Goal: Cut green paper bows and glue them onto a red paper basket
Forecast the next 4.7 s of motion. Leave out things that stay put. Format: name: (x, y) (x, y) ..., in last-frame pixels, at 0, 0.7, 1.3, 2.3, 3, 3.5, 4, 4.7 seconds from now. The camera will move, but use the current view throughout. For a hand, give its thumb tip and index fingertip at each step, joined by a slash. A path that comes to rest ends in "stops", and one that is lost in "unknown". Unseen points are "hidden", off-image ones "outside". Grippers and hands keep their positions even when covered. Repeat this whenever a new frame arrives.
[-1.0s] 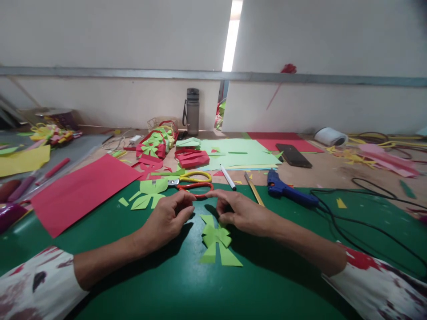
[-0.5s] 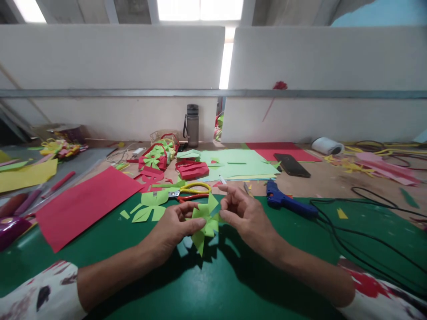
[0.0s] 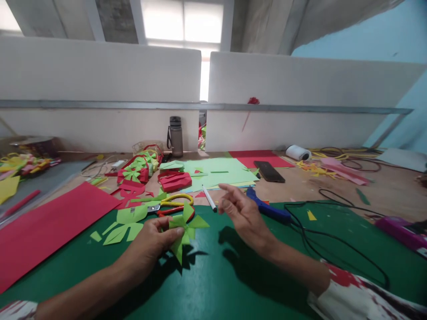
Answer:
green paper bow: (185, 228) (153, 211) (140, 198) (151, 207) (152, 212) (152, 212) (150, 212) (148, 209)
red and yellow scissors: (167, 207) (155, 196) (201, 205) (196, 233) (197, 236) (198, 237) (199, 235) (201, 231)
left hand: (190, 230)/(189, 230) (158, 217)/(161, 209) (138, 206)/(144, 205) (140, 211)/(140, 211) (145, 216)/(145, 213) (147, 216)/(147, 213) (148, 213)/(148, 212) (149, 210)/(146, 213)
right hand: (221, 200)/(215, 189) (174, 213)/(164, 196) (202, 224)/(196, 196) (203, 270)/(188, 243) (206, 275)/(197, 257) (208, 269)/(193, 252) (214, 263)/(191, 245) (210, 257)/(200, 253)

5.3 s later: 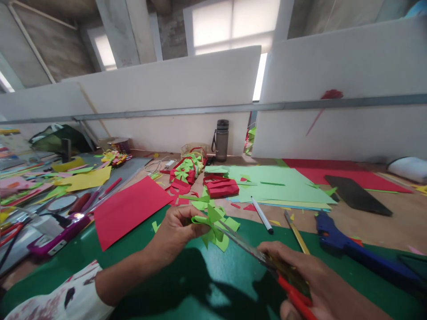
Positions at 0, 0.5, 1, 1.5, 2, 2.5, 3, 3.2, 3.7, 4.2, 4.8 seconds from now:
green paper bow: (212, 222) (217, 228) (217, 227) (216, 225) (213, 227) (209, 226) (227, 244) (231, 244) (237, 235) (243, 239) (237, 235)
red and yellow scissors: (272, 266) (272, 270) (272, 269) (272, 269) (272, 270) (270, 257) (263, 260) (254, 243) (264, 272) (264, 272) (258, 250)
left hand: (213, 227)/(208, 227) (215, 233)/(212, 230) (213, 231)/(212, 227) (212, 231)/(211, 228) (212, 230)/(211, 228) (214, 219)/(214, 223) (237, 245)/(232, 241) (240, 246)/(236, 241) (245, 232)/(241, 227) (243, 233)/(242, 238) (235, 236)/(230, 236)
right hand: (283, 310)/(258, 273) (279, 312)/(252, 276) (277, 300)/(256, 276) (272, 301)/(272, 289) (271, 299)/(276, 294) (275, 274)/(261, 243) (270, 264)/(266, 251) (260, 250)/(260, 242) (243, 235)/(246, 238) (251, 237)/(252, 242) (270, 259)/(268, 258)

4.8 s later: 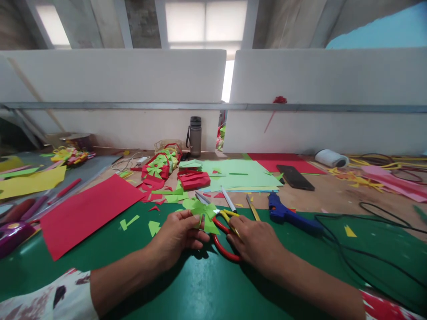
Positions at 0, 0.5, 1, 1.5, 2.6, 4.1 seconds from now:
green paper bow: (206, 216) (208, 214) (212, 225) (206, 231) (218, 238) (214, 231)
red and yellow scissors: (223, 227) (229, 202) stops
left hand: (204, 217)/(199, 218) (209, 215)/(207, 222) (217, 225)/(213, 237) (199, 224)/(189, 238) (211, 263)/(211, 257) (192, 219)/(189, 224)
right hand: (233, 233)/(232, 233) (222, 214)/(224, 222) (230, 236)/(235, 244) (224, 233)/(214, 232) (231, 249)/(215, 249) (241, 222)/(243, 230)

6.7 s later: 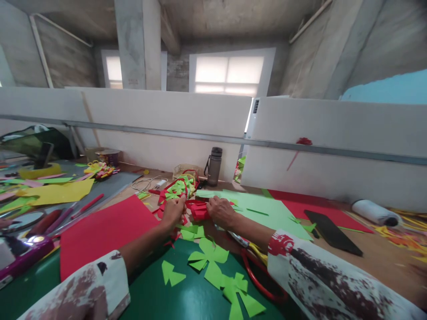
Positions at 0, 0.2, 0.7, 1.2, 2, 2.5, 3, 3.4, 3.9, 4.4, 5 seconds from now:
red paper basket: (198, 210) (202, 208) (213, 230) (229, 264) (233, 283) (233, 289) (229, 288) (233, 285) (232, 287) (236, 282) (235, 286)
left hand: (189, 200)/(188, 199) (191, 202)/(192, 206) (203, 211)/(216, 217) (212, 244)/(219, 237) (224, 252)/(227, 254) (223, 258)/(224, 260) (226, 265)/(224, 260) (238, 292)/(225, 254) (237, 284)/(231, 266) (238, 289)/(218, 265) (233, 290)/(233, 266)
right hand: (208, 215)/(207, 207) (211, 212)/(210, 205) (229, 232)/(229, 237) (256, 252)/(252, 244) (244, 269)/(236, 261) (247, 274)/(245, 278) (245, 278)/(243, 285) (241, 274)/(248, 279) (239, 278)/(247, 289) (243, 271)/(249, 276) (242, 275)/(245, 284)

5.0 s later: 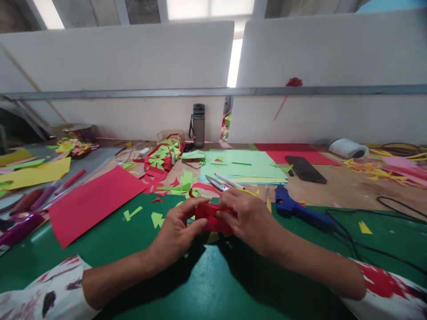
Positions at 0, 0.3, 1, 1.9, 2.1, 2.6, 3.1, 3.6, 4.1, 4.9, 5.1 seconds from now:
red paper basket: (212, 218) (214, 216) (215, 219) (207, 217) (212, 210) (206, 212) (215, 214) (210, 225) (215, 239) (216, 244) (216, 243)
left hand: (210, 220)/(211, 204) (209, 220)/(209, 211) (210, 218)/(203, 208) (203, 206)/(212, 208) (197, 202)/(210, 203) (208, 212)/(212, 209) (212, 240)/(225, 209) (227, 211)/(242, 216) (235, 230)/(247, 227) (236, 233)/(242, 240) (231, 224)/(241, 237)
right hand: (220, 209)/(221, 215) (217, 221)/(218, 213) (228, 231)/(223, 204) (222, 225)/(214, 203) (240, 198)/(242, 175) (227, 205)/(225, 188) (234, 206)/(229, 188) (227, 211)/(223, 197) (235, 204)/(226, 202) (226, 199)/(219, 193) (223, 194)/(216, 183)

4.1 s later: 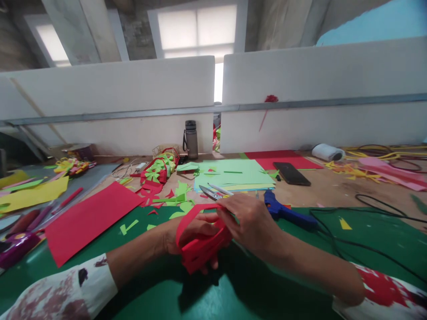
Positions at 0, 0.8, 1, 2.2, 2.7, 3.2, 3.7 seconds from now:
red paper basket: (204, 242) (204, 245) (203, 244) (200, 229) (198, 208) (202, 211) (204, 216)
left hand: (220, 230)/(233, 228) (222, 234)/(229, 241) (218, 226)/(229, 239) (205, 212)/(221, 225) (213, 209)/(212, 207) unknown
right hand: (221, 207)/(214, 207) (209, 202)/(205, 198) (207, 198)/(202, 189) (206, 238)/(206, 204) (185, 221)/(194, 230) (195, 196)/(201, 208) (205, 185)/(203, 188)

